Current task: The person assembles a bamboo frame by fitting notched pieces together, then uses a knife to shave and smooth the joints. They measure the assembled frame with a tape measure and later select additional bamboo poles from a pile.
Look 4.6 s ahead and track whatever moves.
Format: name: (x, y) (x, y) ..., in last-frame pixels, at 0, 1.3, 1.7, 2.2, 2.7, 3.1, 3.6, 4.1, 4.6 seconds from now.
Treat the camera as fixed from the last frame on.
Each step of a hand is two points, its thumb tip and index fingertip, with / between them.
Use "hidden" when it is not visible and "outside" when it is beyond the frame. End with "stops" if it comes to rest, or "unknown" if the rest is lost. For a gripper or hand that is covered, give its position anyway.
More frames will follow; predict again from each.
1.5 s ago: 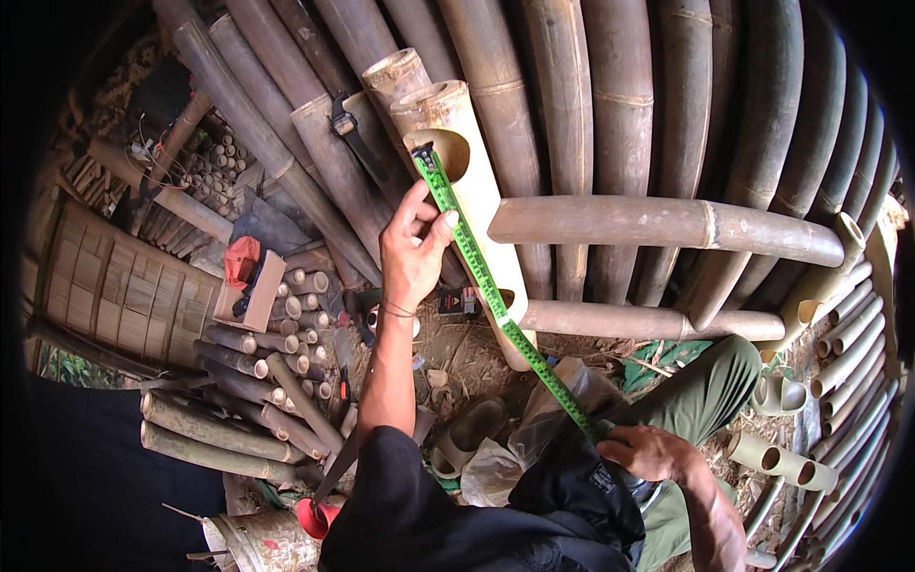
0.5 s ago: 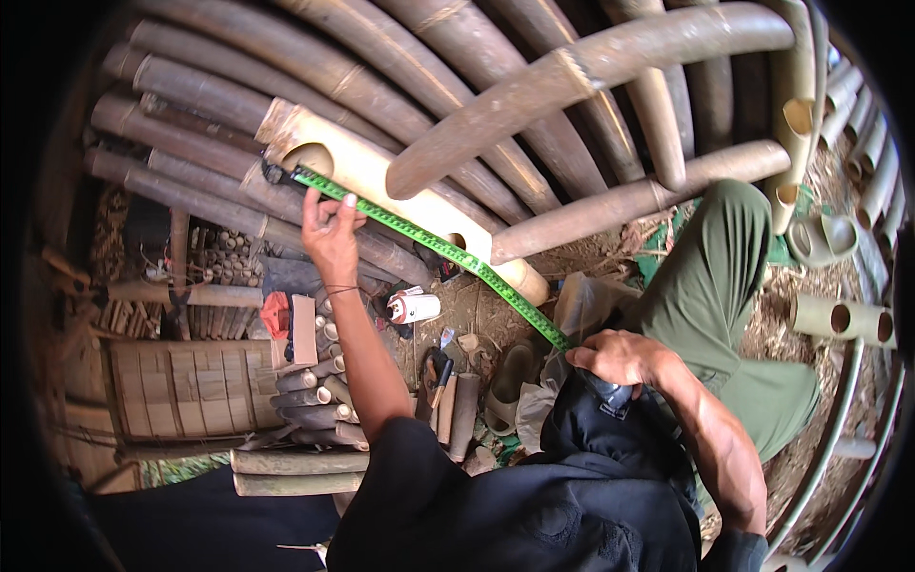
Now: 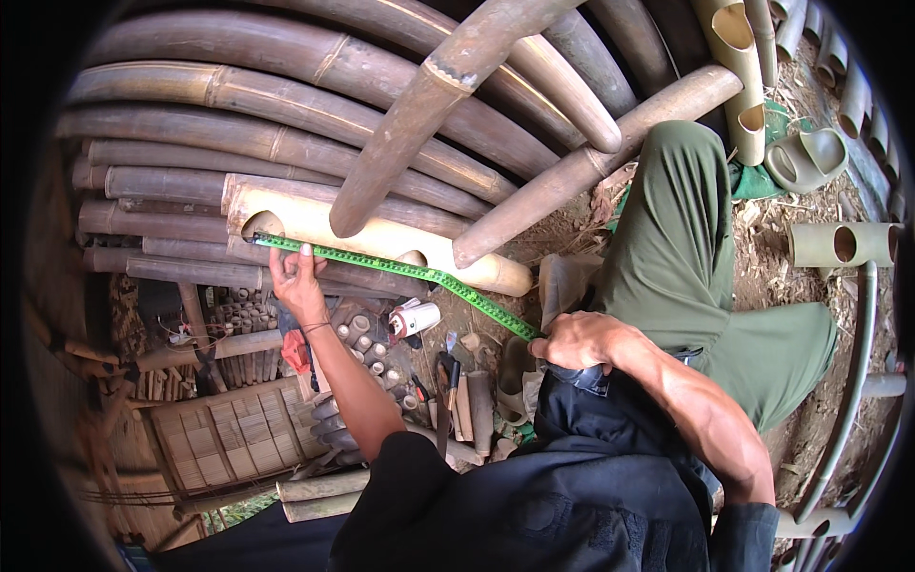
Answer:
green tape measure with black case: (432, 276) (563, 200) hidden (792, 524) (799, 524) stops
left hand: (305, 246)/(277, 239) (205, 158)/(203, 130) unknown
right hand: (533, 342)/(560, 348) (658, 381)/(677, 354) (726, 497)/(745, 493) (704, 511)/(702, 513) (718, 516)/(713, 516) stops

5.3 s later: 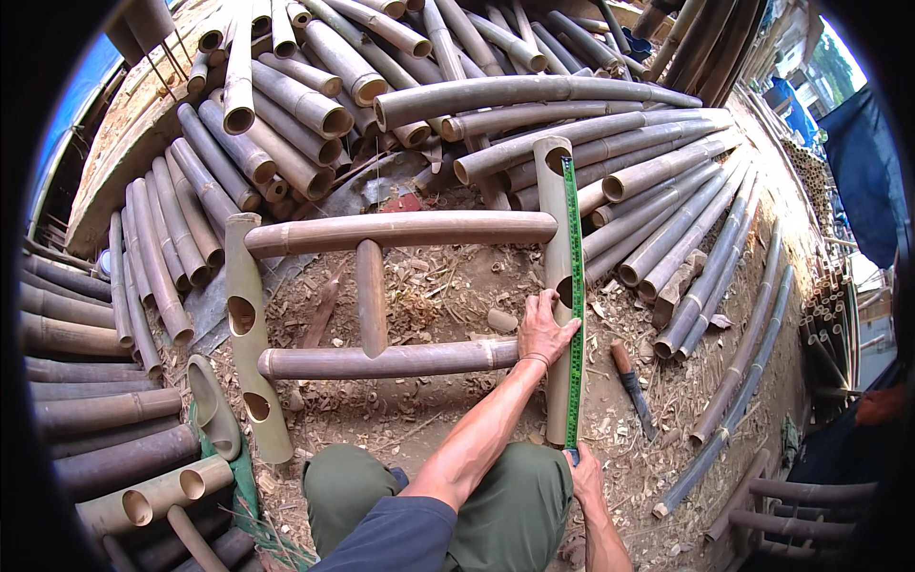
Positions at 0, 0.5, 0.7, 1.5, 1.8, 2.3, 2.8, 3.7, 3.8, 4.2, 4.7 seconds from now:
green tape measure with black case: (578, 312) (576, 311) (577, 312) (580, 309) (577, 308) (571, 309) (575, 308) (215, 532) outside outside outside
right hand: (563, 453)/(574, 451) (563, 452)/(574, 450) (564, 452)/(574, 449) (569, 451)/(576, 449) (568, 451)/(576, 448) (566, 450)/(575, 442) (568, 451)/(576, 446) (510, 504)/(497, 477) (452, 546)/(434, 522) outside outside

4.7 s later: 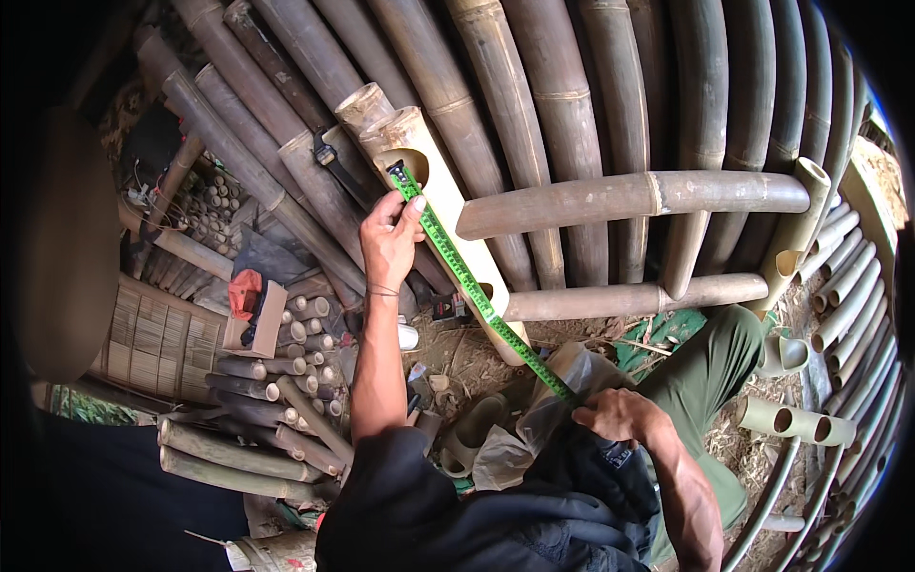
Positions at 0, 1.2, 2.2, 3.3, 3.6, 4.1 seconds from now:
green tape measure with black case: (493, 317) (511, 314) (727, 346) (654, 285) (643, 286) (675, 279)
left hand: (418, 201)/(415, 192) (390, 192)/(381, 185) (706, 199)/(713, 191) (502, 296)/(503, 297) (496, 294)/(496, 297) (475, 292)/(482, 292)
right hand: (581, 416)/(584, 417) (557, 402)/(566, 410) (704, 497)/(744, 459) (845, 301)/(847, 259) (831, 303)/(833, 259) (814, 302)/(820, 257)

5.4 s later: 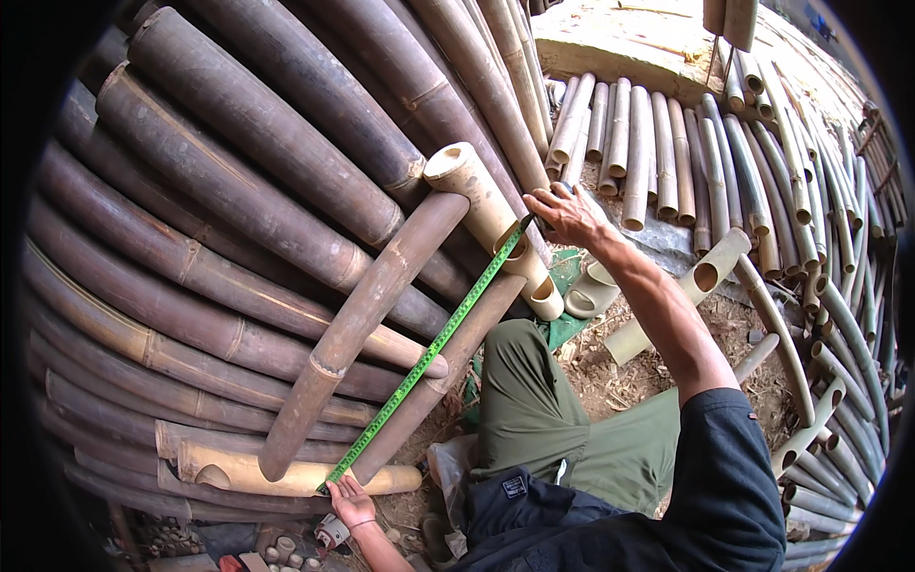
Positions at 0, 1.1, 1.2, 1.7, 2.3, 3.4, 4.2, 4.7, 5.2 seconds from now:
green tape measure with black case: (436, 347) (425, 367) (422, 374) (445, 407) (491, 441) (506, 439) (567, 457) (571, 465) (571, 468)
left hand: (322, 482)/(331, 475) (332, 477)/(339, 471) (339, 468)/(346, 463) (347, 483)/(338, 480) (394, 393)/(377, 369) (488, 446)/(475, 413) (476, 428)/(492, 471) (486, 469)/(496, 500) (502, 479)/(497, 508)
right hand: (548, 229)/(525, 195) (562, 222)/(530, 190) (571, 214)/(544, 184) (614, 268)/(589, 247) (599, 509)/(597, 477) (499, 459)/(499, 440) (481, 498)/(483, 501) (489, 523)/(492, 522) (492, 527)/(497, 528)

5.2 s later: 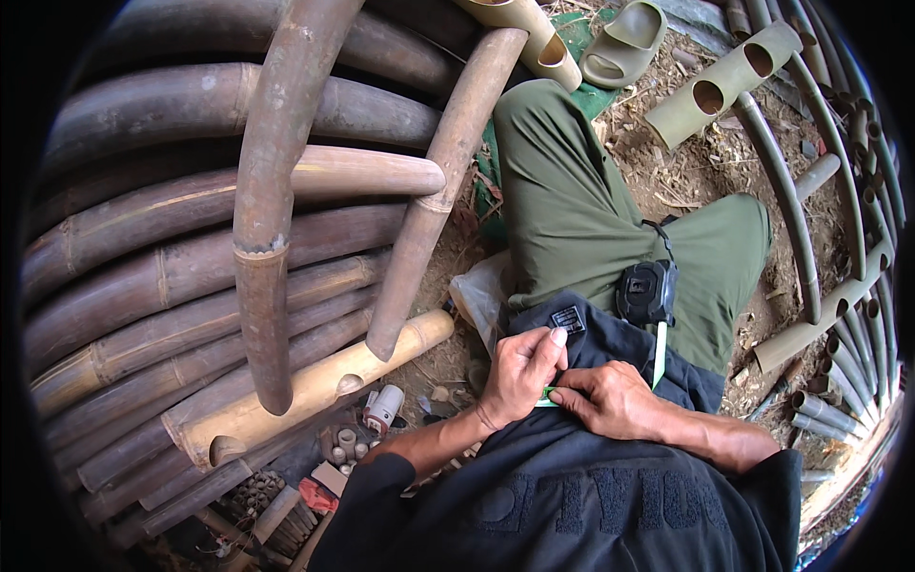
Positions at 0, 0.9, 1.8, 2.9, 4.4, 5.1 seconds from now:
green tape measure with black case: (648, 300) (649, 301) (654, 298) (578, 328) (403, 366) (405, 272)
left hand: (558, 328)/(556, 367) (529, 307)/(565, 346) (533, 326)/(569, 336) (515, 350)/(492, 322) (303, 428)/(297, 412) (366, 363)/(368, 357)
right hand: (555, 398)/(560, 394) (560, 400)/(571, 396) (580, 388)/(589, 379) (580, 348)/(585, 264) (581, 321)/(523, 258) (535, 94)/(456, 61)

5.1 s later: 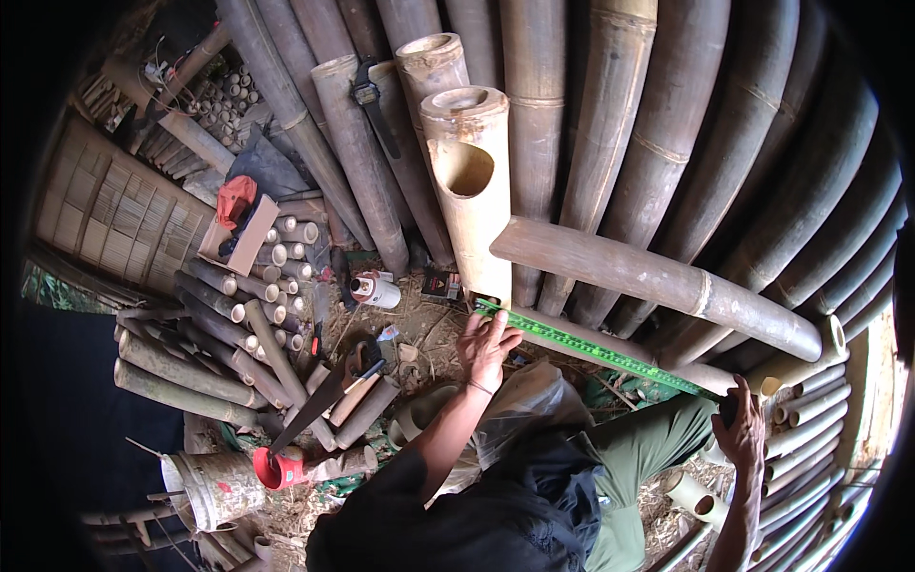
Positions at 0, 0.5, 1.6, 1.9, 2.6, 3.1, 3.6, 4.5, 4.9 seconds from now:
green tape measure with black case: (608, 356) (624, 352) (672, 345) (677, 344) outside (435, 554) hidden hidden hidden
bamboo frame with greenish notched posts: (698, 503) (698, 503) (698, 503) (698, 503) (698, 503) (698, 503) outside (710, 328) (628, 288)
left hand: (499, 313)/(495, 308) (498, 304)/(500, 303) (457, 271)/(460, 271) (460, 269)/(460, 270) (605, 547)/(611, 537) outside/(686, 554) outside/(664, 570) (750, 442)/(762, 418) (689, 369)/(693, 340)
right hand: (718, 421)/(738, 378) (760, 422)/(776, 393) (770, 391)/(788, 373) (772, 389)/(788, 373) outside (442, 551)/(428, 557) (410, 515)/(397, 517) outside outside

